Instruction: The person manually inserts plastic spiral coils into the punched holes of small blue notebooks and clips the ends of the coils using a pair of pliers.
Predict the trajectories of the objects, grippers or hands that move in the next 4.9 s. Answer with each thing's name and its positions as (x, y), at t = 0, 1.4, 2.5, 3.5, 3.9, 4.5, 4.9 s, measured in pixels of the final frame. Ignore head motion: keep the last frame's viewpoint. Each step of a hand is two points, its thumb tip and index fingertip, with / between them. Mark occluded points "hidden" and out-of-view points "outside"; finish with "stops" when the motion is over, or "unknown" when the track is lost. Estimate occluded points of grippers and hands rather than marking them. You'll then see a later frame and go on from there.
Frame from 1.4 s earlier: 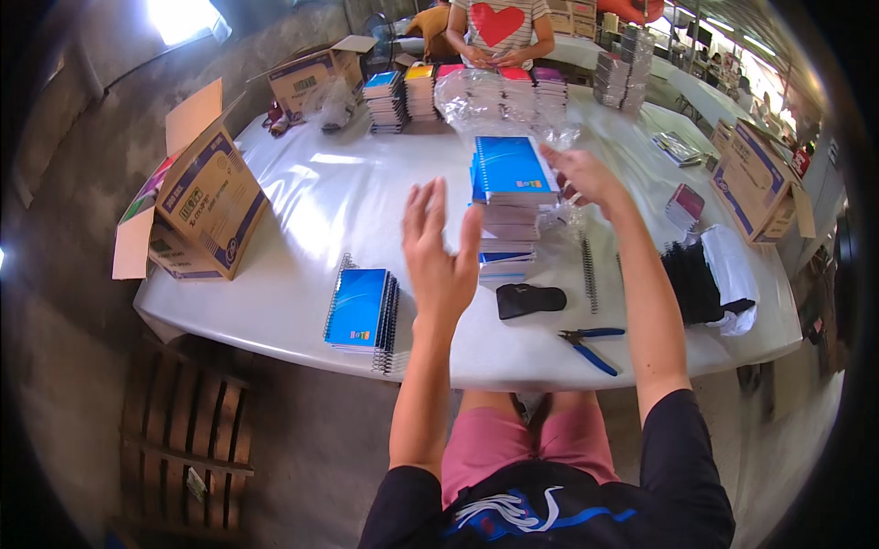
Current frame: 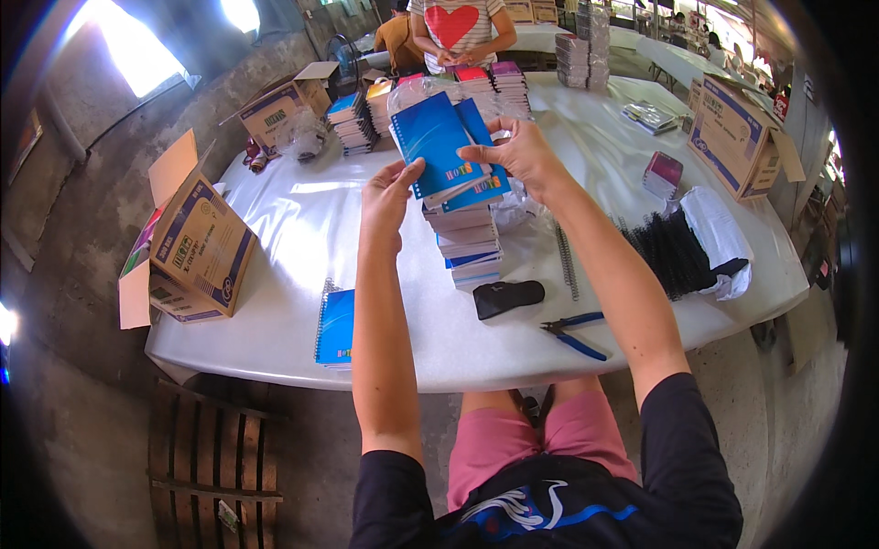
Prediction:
small blue notebook: (435, 144) (490, 352) (487, 346) (498, 358) stops
black spiral coil: (566, 261) (598, 235) (547, 342) (551, 350) stops
black rubber pad: (508, 296) (508, 296) (508, 296) (538, 336) (532, 325) (536, 325) (518, 341)
left hand: (423, 160)/(397, 162) (526, 347)/(492, 341) (531, 348)/(498, 333) (519, 357)/(484, 356) (522, 354)/(484, 347) (512, 346)/(478, 331) (516, 354)/(470, 331)
right hand: (458, 154)/(474, 138) (610, 247)/(594, 214) (542, 350)/(530, 333) (539, 332)/(534, 326) (537, 330)/(533, 325) (525, 323)/(516, 320) (517, 327)/(509, 321)

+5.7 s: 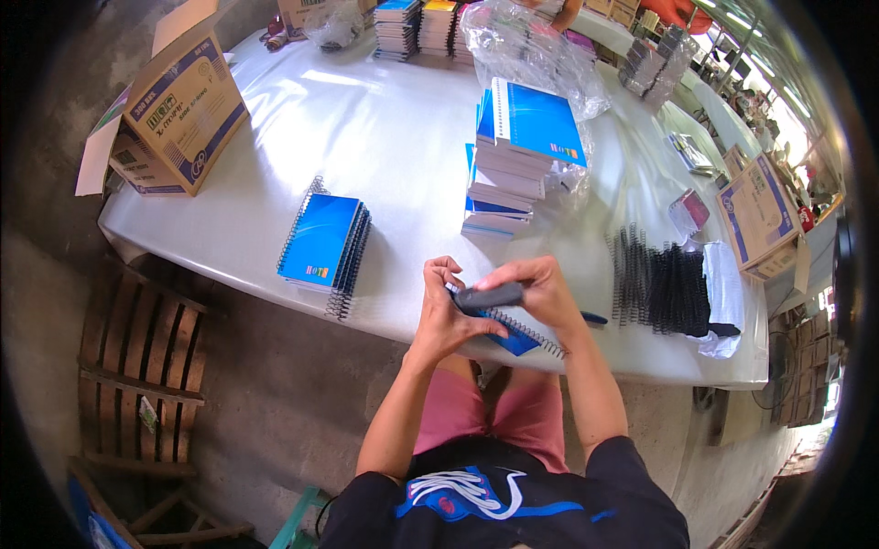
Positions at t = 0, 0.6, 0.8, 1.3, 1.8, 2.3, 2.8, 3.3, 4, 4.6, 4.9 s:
small blue notebook: (503, 331) (478, 280) (479, 287) (481, 280) (421, 270) (320, 283) (358, 284) (333, 234) (324, 242) (319, 237) (319, 237)
black spiral coil: (511, 323) (479, 268) (489, 276) (491, 274) (415, 236) (319, 250) (352, 246) (364, 256) (352, 265) (346, 253) (346, 253)
black rubber pad: (490, 296) (550, 247) stops
blue-handled pliers: (591, 318) (563, 327) (551, 333) (508, 352) (553, 309) (561, 314) stops
left hand: (507, 330)/(453, 275) (463, 289)/(451, 279) (473, 304)/(461, 285) (466, 309)/(465, 294) (360, 292)/(356, 268) (260, 287)/(244, 268) (318, 225)/(302, 220) (264, 236)/(302, 225) (252, 269)/(286, 240) (252, 272)/(234, 247) (526, 156)/(487, 107)
right hand: (498, 291)/(481, 277) (556, 340)/(570, 307) (532, 353)/(540, 318) (499, 373)/(493, 331) (543, 322)/(554, 291) (372, 204)/(431, 83) (345, 265)/(363, 207) (341, 221)/(357, 196) (358, 189)/(339, 198) (579, 108)/(601, 119) (531, 122)/(552, 130)

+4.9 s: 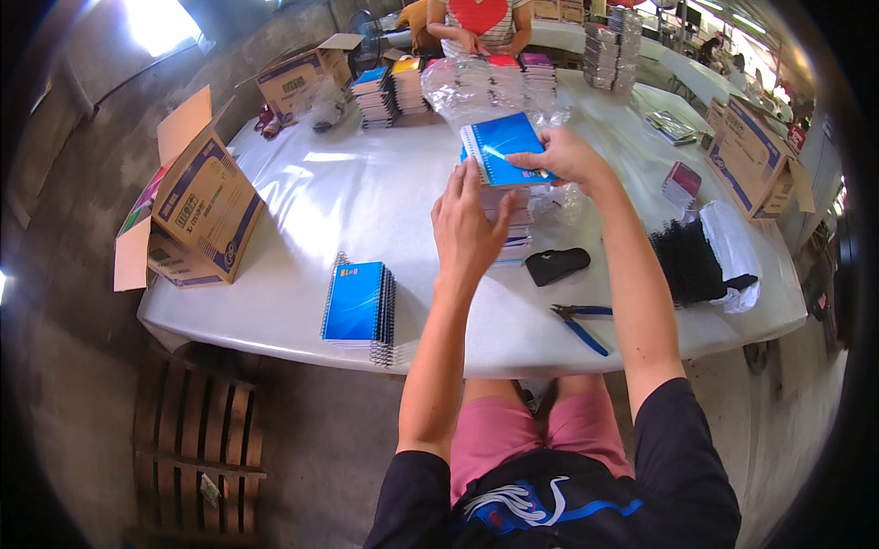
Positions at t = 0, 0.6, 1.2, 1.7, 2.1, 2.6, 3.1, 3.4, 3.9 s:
small blue notebook: (505, 150) (509, 132) (520, 124) (532, 166) (534, 232) (489, 311) (491, 306) (494, 319) (495, 319)
black spiral coil: hidden hidden hidden hidden hidden (640, 262) (628, 247) (558, 305) (547, 310)
left hand: (510, 193)/(469, 160) (502, 186)/(445, 152) (498, 144)/(468, 134) (497, 177)/(460, 163) (500, 242)/(477, 232) (513, 325)/(487, 303) (524, 315)/(487, 300) (526, 320)/(490, 303) (527, 322)/(496, 307)
right hand: (508, 162)/(530, 162) (512, 150)/(523, 140) (528, 146)/(550, 108) (537, 173)/(544, 161) (517, 274)/(540, 217) (655, 259)/(650, 237) (625, 267)/(613, 229) (554, 311)/(547, 300) (541, 319)/(533, 301)

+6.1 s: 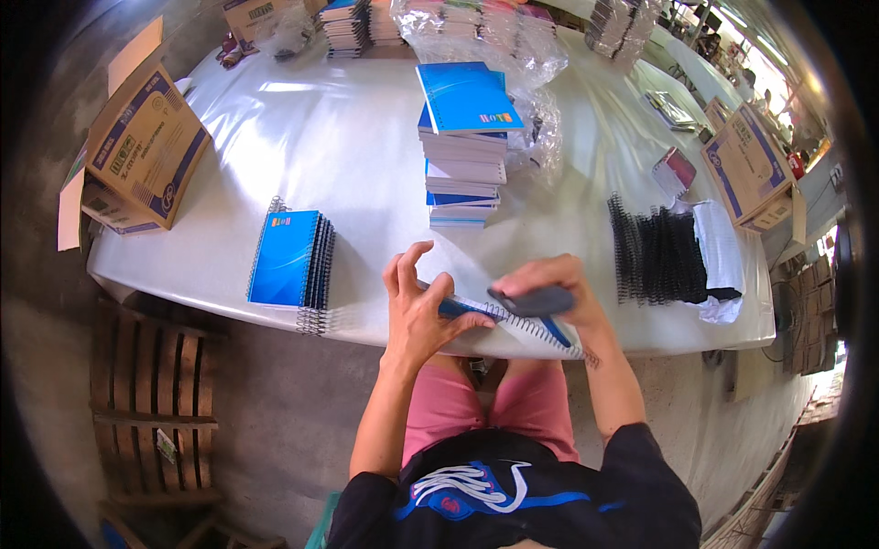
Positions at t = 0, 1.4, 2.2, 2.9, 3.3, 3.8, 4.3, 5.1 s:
small blue notebook: (460, 307) (466, 310) (470, 301) (452, 275) (439, 271) (441, 296) (274, 285) (291, 249)
black spiral coil: (533, 329) (513, 323) (478, 285) (466, 267) (454, 259) (435, 270) (260, 249) (269, 236)
black rubber pad: (533, 301) (479, 298) (542, 223) stops
blue-handled pliers: (555, 331) (555, 331) (538, 305) (484, 335) (472, 368) (568, 292) (590, 300) (590, 300)
left hand: (488, 322)/(446, 297) (486, 315)/(426, 276) (438, 283)/(428, 296) (443, 307)/(435, 289) (449, 302)/(426, 301) (369, 305)/(383, 296) (224, 347)/(227, 327) (233, 287)/(256, 263)
right hand: (515, 314)/(503, 303) (498, 295)/(479, 284) (546, 307)/(561, 271) (474, 363)/(470, 321) (485, 359)/(457, 340) (550, 305)/(569, 270) (306, 266)/(301, 213) (294, 205)/(294, 192)

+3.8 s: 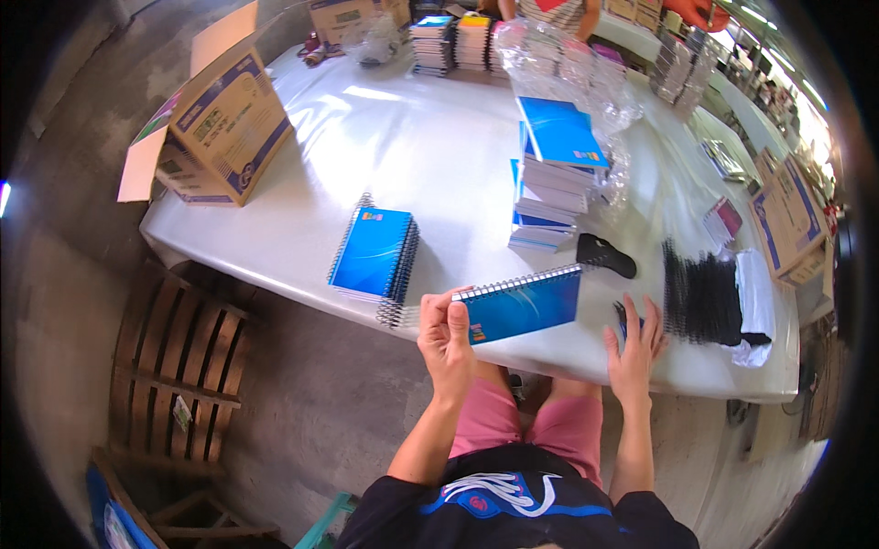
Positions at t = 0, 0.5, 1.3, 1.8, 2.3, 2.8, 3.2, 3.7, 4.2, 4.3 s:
small blue notebook: (519, 306) (371, 269) (377, 243) (366, 246) stops
small blue notebook: (562, 132) (562, 132) (562, 132) (557, 133) (536, 258) (514, 311) (523, 315) (521, 312) stops
black spiral coil: (518, 281) (362, 234) (356, 228) (344, 234) stops
black spiral coil: hidden hidden hidden hidden hidden (672, 268) (599, 310) (588, 318) (575, 319) (579, 319)
blue-handled pliers: (624, 320) (646, 329) stops
left hand: (457, 303)/(466, 298) (309, 318)/(312, 300) (312, 267)/(338, 250) (520, 195)/(501, 154) (524, 248)/(526, 235) (554, 321)/(525, 299) (559, 320)/(537, 311) (562, 322)/(542, 306) (559, 323)/(541, 298) (559, 323)/(541, 295)
right hand: (606, 331)/(626, 301) (410, 256)/(410, 208) (387, 203)/(388, 191) (583, 140)/(599, 156) (633, 253)/(649, 239) (691, 281)/(688, 258) (589, 313)/(585, 297) (574, 325)/(570, 310) (573, 327)/(567, 307) (576, 321)/(573, 301)

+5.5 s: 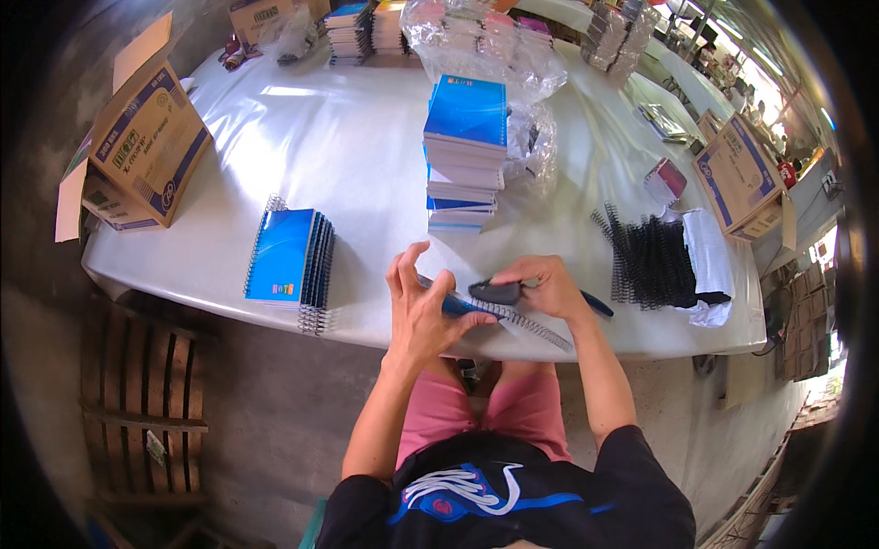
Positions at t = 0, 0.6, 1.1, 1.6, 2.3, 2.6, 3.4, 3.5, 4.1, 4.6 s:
small blue notebook: (457, 303) (479, 318) (486, 317) (486, 315) (459, 273) (460, 274) (260, 313) (242, 323) (289, 252) (285, 255)
black spiral coil: (523, 323) (538, 333) (505, 320) (499, 303) (479, 266) (485, 264) (261, 280) (248, 297) (320, 263) (317, 270)
black rubber pad: (496, 291) (494, 315) (477, 285) (542, 236) stops
blue-handled pliers: (595, 303) (595, 303) (595, 303) (566, 294) (490, 330) (491, 365) (557, 310) stops
left hand: (484, 316)/(448, 291) (503, 326)/(454, 285) (499, 329)/(443, 272) (465, 300)/(453, 288) (466, 306)/(450, 296) (470, 307)/(450, 305) (239, 336)/(208, 322) (224, 318)/(189, 308) (243, 273)/(255, 256) (234, 285)/(245, 263)
right hand: (516, 296)/(501, 283) (517, 298)/(499, 282) (493, 295)/(474, 281) (563, 297)/(577, 262) (488, 359)/(485, 324) (504, 351)/(474, 342) (327, 257)/(347, 162) (270, 296)/(238, 207) (302, 236)/(323, 202) (301, 220)/(317, 181)

